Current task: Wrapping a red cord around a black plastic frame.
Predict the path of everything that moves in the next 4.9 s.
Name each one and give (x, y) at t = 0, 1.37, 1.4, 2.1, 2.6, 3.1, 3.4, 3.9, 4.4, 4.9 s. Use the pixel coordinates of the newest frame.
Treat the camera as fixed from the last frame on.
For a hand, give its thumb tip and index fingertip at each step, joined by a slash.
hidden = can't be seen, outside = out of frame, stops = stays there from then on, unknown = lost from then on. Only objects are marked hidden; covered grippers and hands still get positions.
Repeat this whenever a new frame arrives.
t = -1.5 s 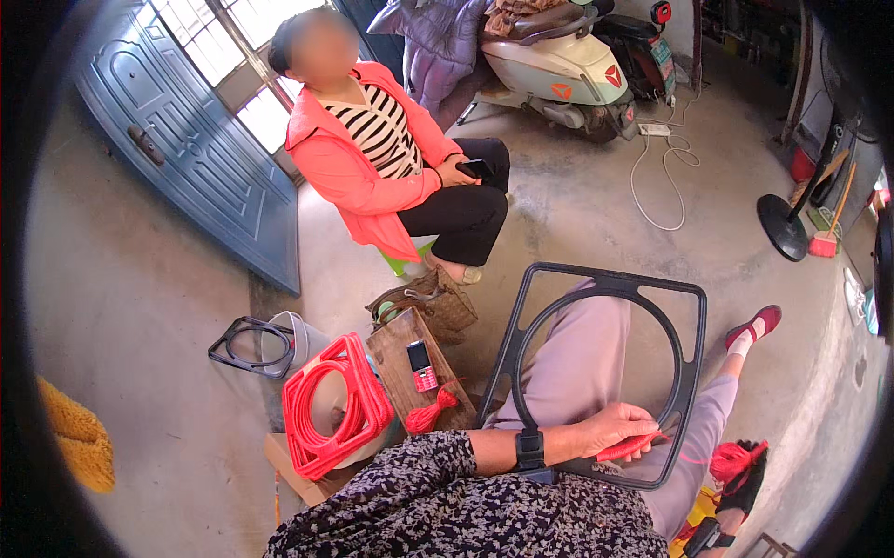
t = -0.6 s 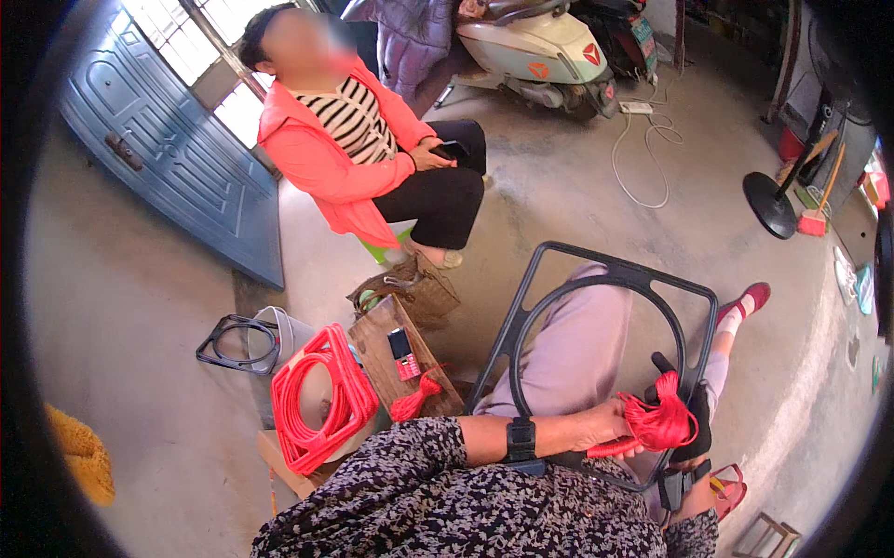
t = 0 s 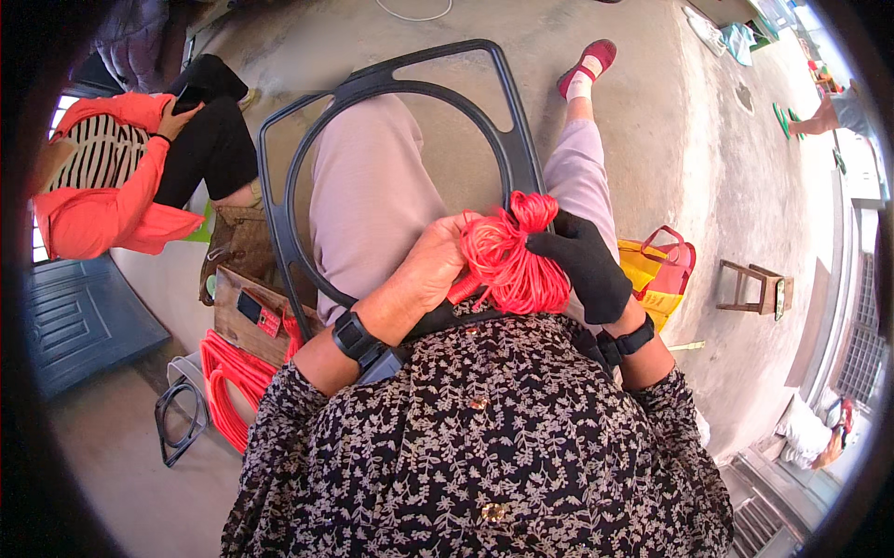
red cord bundle: (515, 255) (608, 235) (604, 219) (506, 236) (505, 267) (624, 246) (551, 138) (525, 242) (516, 262) (530, 258)
left hand: (497, 233)/(502, 235) (486, 225)/(493, 239) (487, 227)/(493, 242) (493, 226)/(504, 226) (487, 222)/(492, 235) (479, 212)/(485, 224) (495, 229)/(498, 241) (494, 229)/(502, 235) (486, 227)/(491, 235) (483, 224)/(489, 233)
right hand: (528, 240)/(518, 218) (621, 204)/(619, 194) (613, 195)/(613, 183) (517, 201)/(500, 193) (521, 255)/(505, 231) (635, 204)/(613, 205) (541, 152)/(541, 136) (519, 203)/(498, 180) (519, 244)/(509, 225) (532, 259)/(517, 248)

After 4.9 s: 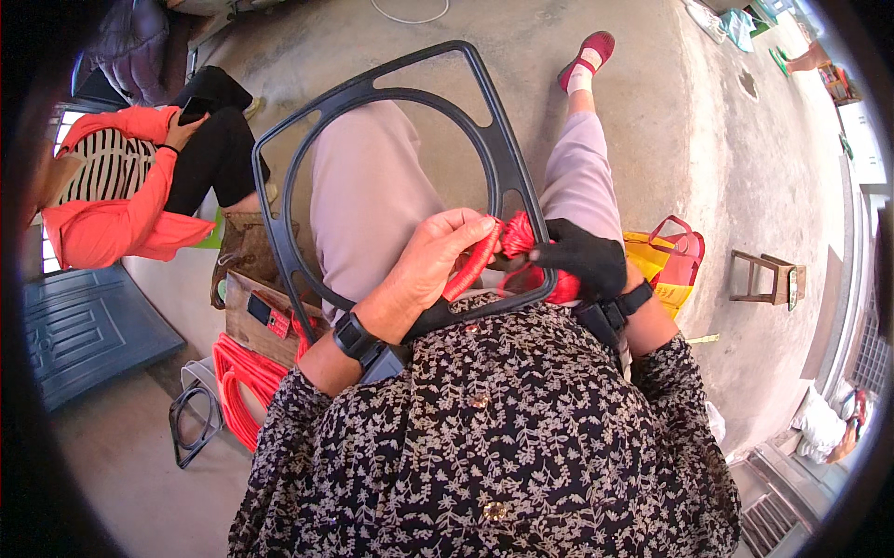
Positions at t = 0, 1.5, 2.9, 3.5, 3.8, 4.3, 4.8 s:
black plastic frame with inner ring: (397, 199) (413, 194) (389, 199) (374, 202) (383, 196) (415, 192) (409, 198)
red cord bundle: (531, 254) (489, 223) (525, 249) (664, 227) (631, 240) (480, 206) (535, 209)
left hand: (482, 221)/(489, 230) (495, 227)/(512, 239) (478, 216)/(487, 226) (467, 211)/(479, 224) (472, 206)/(481, 217) (506, 233)/(518, 244) (496, 226)/(509, 226)
right hand: (533, 254)/(518, 245) (534, 134)/(476, 157) (549, 253)/(535, 236) (688, 194)/(667, 185) (646, 202)/(630, 198) (522, 165)/(501, 164) (525, 176)/(484, 179)

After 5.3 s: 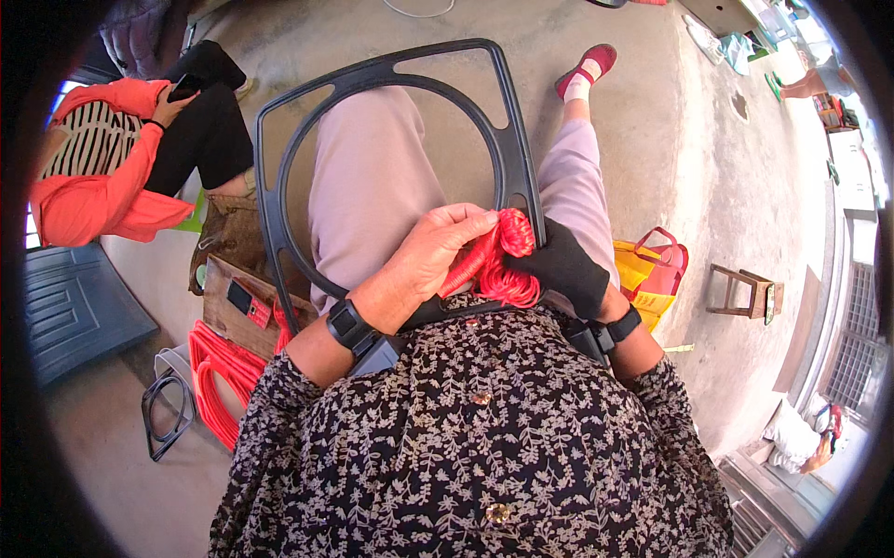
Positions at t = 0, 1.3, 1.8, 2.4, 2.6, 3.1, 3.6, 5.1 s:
red cord bundle: (508, 261) (576, 213) (631, 244) (511, 229) (544, 232) (510, 262) (545, 261) (461, 157)
left hand: (488, 216)/(493, 226) (480, 207)/(490, 222) (482, 198)/(490, 212) (492, 216)/(503, 217) (495, 221)/(504, 221) (490, 216)/(497, 225) (489, 219)/(500, 237) (502, 224)/(507, 240)
right hand: (510, 259)/(502, 229) (598, 211)/(584, 194) (650, 209)/(620, 201) (534, 175)/(498, 161) (540, 171)/(494, 156) (524, 248)/(501, 238) (552, 239)/(533, 232) (525, 152)/(510, 142)

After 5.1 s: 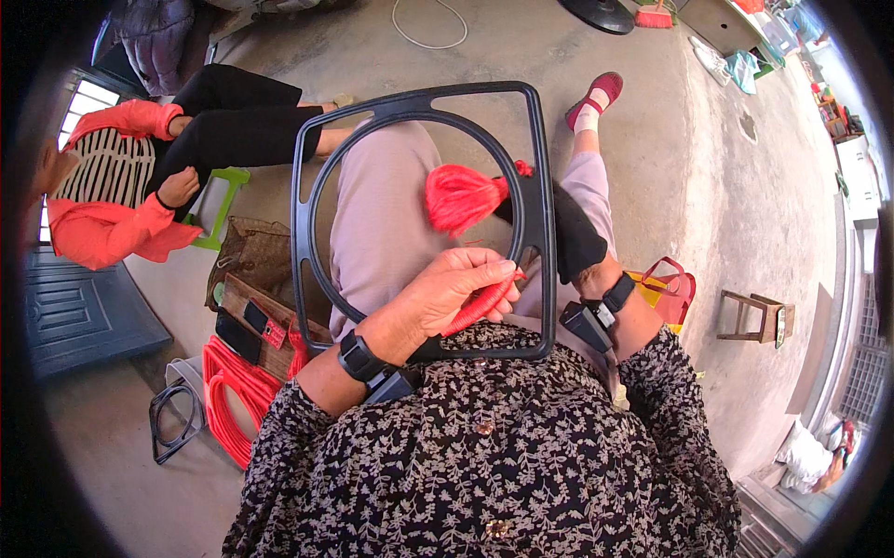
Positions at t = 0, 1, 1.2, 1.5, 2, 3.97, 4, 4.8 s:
black plastic frame with inner ring: (422, 226) (394, 236) (394, 234) (393, 231) (387, 230) (398, 237) (399, 236) (394, 230)
red cord bundle: (469, 195) (516, 301) (509, 299) (506, 298) (619, 254) (507, 292) (508, 294) (658, 278)
left hand: (507, 262)/(512, 276) (480, 256)/(486, 266) (481, 256)/(488, 264) (481, 253)/(486, 261) (477, 243)/(485, 255) (483, 257)/(489, 263) (483, 257)/(490, 263) (477, 241)/(483, 251)
right hand: (531, 191)/(516, 180) (504, 297)/(502, 288) (511, 305)/(511, 290) (507, 290)/(498, 269) (644, 240)/(630, 234) (506, 299)/(497, 293) (509, 301)/(499, 295) (681, 248)/(663, 243)

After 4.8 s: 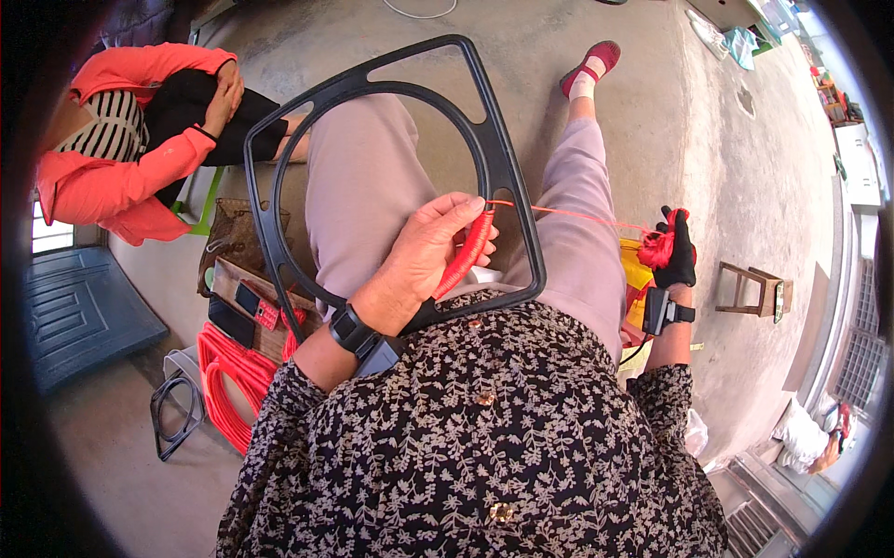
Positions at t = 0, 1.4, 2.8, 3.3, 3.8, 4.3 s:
black plastic frame with inner ring: (388, 193) (394, 191) (388, 198) (411, 189) (399, 190) (398, 192)
red cord bundle: (659, 244) (512, 261) (681, 248) (468, 170) (515, 233) (519, 229)
left hand: (475, 202)/(482, 212) (486, 217)/(490, 220) (474, 205)/(483, 218) (497, 220)/(507, 230) (487, 215)/(496, 211) (488, 212)/(493, 219)
right hand: (682, 214)/(664, 209) (524, 258)/(511, 239) (693, 215)/(671, 203) (528, 150)/(511, 145) (514, 188)/(495, 176) (515, 247)/(507, 231)

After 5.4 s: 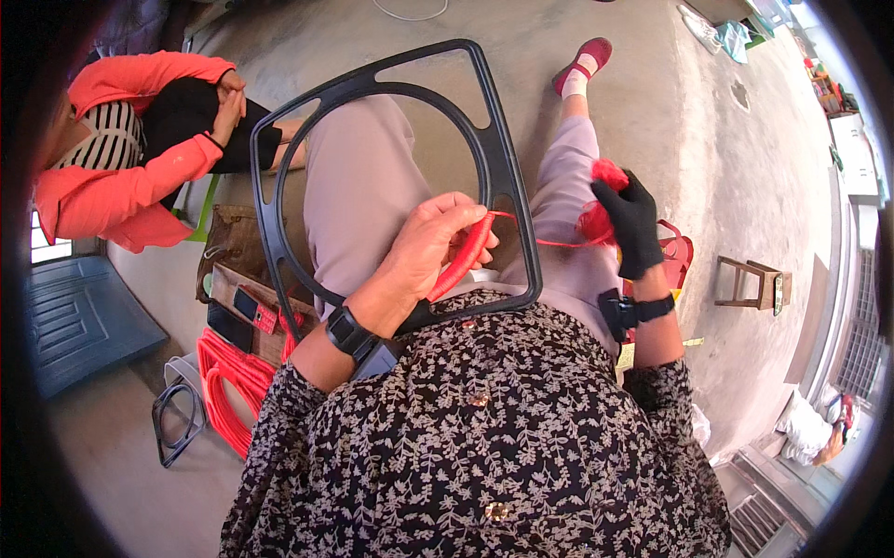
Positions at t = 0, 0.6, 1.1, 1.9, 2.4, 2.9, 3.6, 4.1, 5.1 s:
red cord bundle: (601, 205) (511, 229) (493, 258) (629, 235) (622, 228) (492, 231) (523, 289) (512, 251) (602, 204)
right hand: (602, 179)/(600, 170) (514, 155)/(472, 162) (504, 250)/(495, 226) (645, 219)/(618, 205) (635, 195)/(616, 198) (509, 139)/(464, 153) (494, 261)/(503, 266) (547, 204)/(520, 205) (622, 184)/(622, 173)

